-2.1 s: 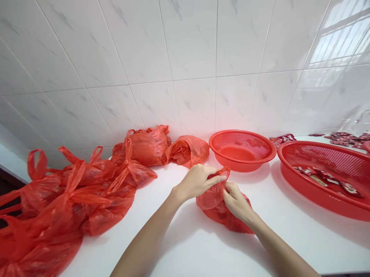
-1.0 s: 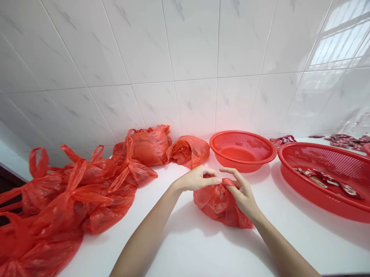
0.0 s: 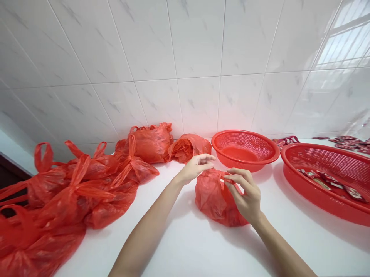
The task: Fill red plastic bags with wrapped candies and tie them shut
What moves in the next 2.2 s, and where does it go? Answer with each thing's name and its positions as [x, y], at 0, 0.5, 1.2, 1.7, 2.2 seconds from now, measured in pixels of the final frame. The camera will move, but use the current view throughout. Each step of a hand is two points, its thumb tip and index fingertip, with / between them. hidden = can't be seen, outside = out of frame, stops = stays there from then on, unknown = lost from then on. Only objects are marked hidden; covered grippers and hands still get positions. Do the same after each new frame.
filled red plastic bag: [219, 199] [199, 184] [204, 188] [210, 195] [212, 197]
left hand: [217, 165]/[216, 162] [194, 156]/[190, 152] [205, 156]/[207, 154] [227, 173]/[230, 165] [228, 169]/[229, 164]
right hand: [228, 180]/[223, 180] [217, 192]/[214, 196] [229, 180]/[227, 176] [227, 182]/[229, 177] [217, 192]/[217, 166]

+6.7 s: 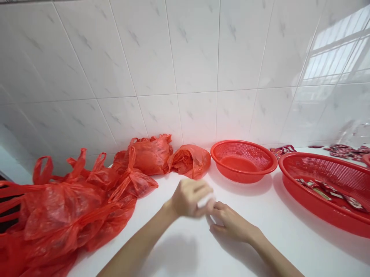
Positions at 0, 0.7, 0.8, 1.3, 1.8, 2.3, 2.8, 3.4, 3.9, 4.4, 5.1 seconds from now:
red plastic bag with handles: hidden hidden hidden [166, 153] [208, 194] [209, 179] [201, 198] [201, 207] [210, 181] [206, 195] [218, 198]
small crumpled red plastic bag: hidden hidden hidden [176, 177] [175, 182] [173, 187] stops
right hand: [215, 225]/[211, 226] [216, 222]/[205, 214] [215, 222]/[203, 210] [208, 220]/[202, 193] [218, 196]/[214, 185] [255, 173]/[247, 169] [208, 198]/[208, 214] [198, 212]/[195, 211] [230, 198]/[223, 185] [224, 203]/[215, 190] [233, 188]/[230, 183]

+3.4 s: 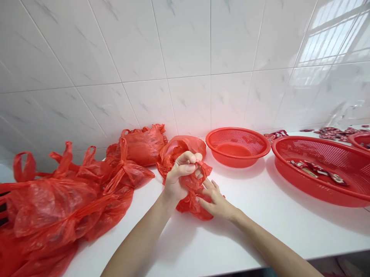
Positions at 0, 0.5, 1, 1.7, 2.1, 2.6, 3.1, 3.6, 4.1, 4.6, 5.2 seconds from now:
red plastic bag with handles: [195, 192] [204, 167] [200, 181] [212, 183] [210, 181] [226, 192] [229, 190] [229, 190] [229, 190] [229, 190] [215, 215]
red plastic colander basket: [238, 146] [238, 146] [238, 146] [238, 146] [238, 146] [234, 146] [366, 96] outside outside [327, 159] [327, 159]
red plastic colander basket: [322, 170] [322, 170] [322, 170] [322, 170] [322, 170] [322, 170] [322, 170] [331, 169] [241, 152] [246, 161] [244, 158]
bunch of wrapped candies: [317, 171] [317, 171] [317, 171] [317, 171] [317, 171] [317, 171] [317, 171] [313, 168] [236, 154] [240, 164] [236, 159]
left hand: [196, 166]/[190, 166] [172, 149]/[176, 143] [193, 175]/[196, 178] [204, 179]/[215, 180] [190, 180]/[200, 182] [204, 182]/[217, 187] [279, 173]/[269, 167] [284, 153]/[277, 152] [216, 145]/[215, 147] [213, 158]/[210, 155] [181, 224]/[188, 182]
right hand: [194, 198]/[191, 197] [225, 182]/[218, 171] [219, 187]/[210, 176] [227, 173]/[225, 169] [262, 153]/[259, 159] [255, 152]/[258, 155] [369, 137]/outside outside unknown

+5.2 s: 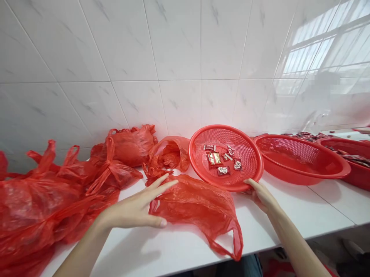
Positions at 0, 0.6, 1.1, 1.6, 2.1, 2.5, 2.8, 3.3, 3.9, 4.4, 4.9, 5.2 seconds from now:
red plastic bag with handles: [197, 208] [209, 205] [200, 181] [198, 191] [195, 182] [195, 182] [199, 184] [202, 182] stops
red plastic colander basket: [225, 158] [227, 128] [231, 132] [212, 144] [218, 131] [210, 134] [204, 136] [230, 119] [222, 148] stops
bunch of wrapped candies: [221, 159] [218, 148] [223, 151] [214, 157] [218, 142] [212, 165] [203, 181] [203, 181] [203, 181] [203, 181] [204, 189] [203, 188]
left hand: [166, 221]/[175, 181] [182, 178]/[186, 164] [184, 164]/[186, 163] [179, 182]/[188, 173] [174, 183]/[181, 167] [174, 182]/[182, 167] [175, 184]/[183, 167] [174, 185]/[185, 168] [174, 189]/[189, 180] [181, 198]/[191, 175] [197, 189]/[203, 180] [203, 195]/[201, 180]
right hand: [242, 180]/[241, 179] [238, 159]/[239, 162] [238, 165]/[238, 167] [231, 167]/[231, 169] [237, 156]/[237, 157] [236, 155]/[235, 160] [236, 155]/[235, 160] [239, 155]/[241, 159] [232, 157]/[236, 164] [224, 164]/[232, 175] [206, 195]/[201, 178] [208, 194]/[200, 176]

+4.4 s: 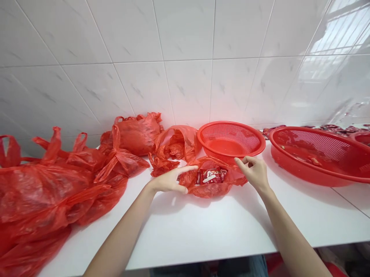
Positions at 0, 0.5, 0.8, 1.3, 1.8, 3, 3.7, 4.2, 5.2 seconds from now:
red plastic bag with handles: [212, 178] [211, 180] [210, 180] [208, 180] [206, 177] [201, 177] stops
left hand: [186, 191]/[198, 167] [204, 183]/[211, 173] [210, 189]/[209, 173] [197, 183]/[197, 178] [200, 182]/[200, 171] [213, 193]/[211, 169] [196, 174]/[197, 166] [198, 184]/[202, 167] [207, 176]/[206, 185]
right hand: [235, 158]/[244, 170] [213, 189]/[208, 171] [215, 188]/[207, 169] [218, 184]/[209, 169] [215, 183]/[212, 174] [218, 179]/[213, 168] [216, 172]/[215, 171] stops

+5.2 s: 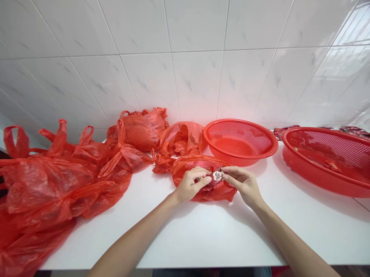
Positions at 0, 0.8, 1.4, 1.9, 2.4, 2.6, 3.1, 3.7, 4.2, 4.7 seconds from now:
red plastic bag with handles: [205, 178] [205, 179] [200, 171] [218, 174] [221, 179] [219, 184] [223, 202] [212, 189] [198, 186] [206, 161]
bunch of wrapped candies: [213, 178] [204, 180] hidden hidden hidden hidden hidden hidden hidden hidden
left hand: [213, 177]/[212, 187] [193, 171]/[199, 164] [157, 163]/[175, 161] unknown
right hand: [223, 175]/[220, 171] [220, 184]/[216, 177] [240, 164]/[242, 171] [288, 122]/[286, 128] [271, 110]/[271, 111] [265, 114]/[268, 116] [239, 127]/[251, 139] [216, 140]/[219, 143] [210, 167]/[205, 168] [220, 121]/[216, 138]

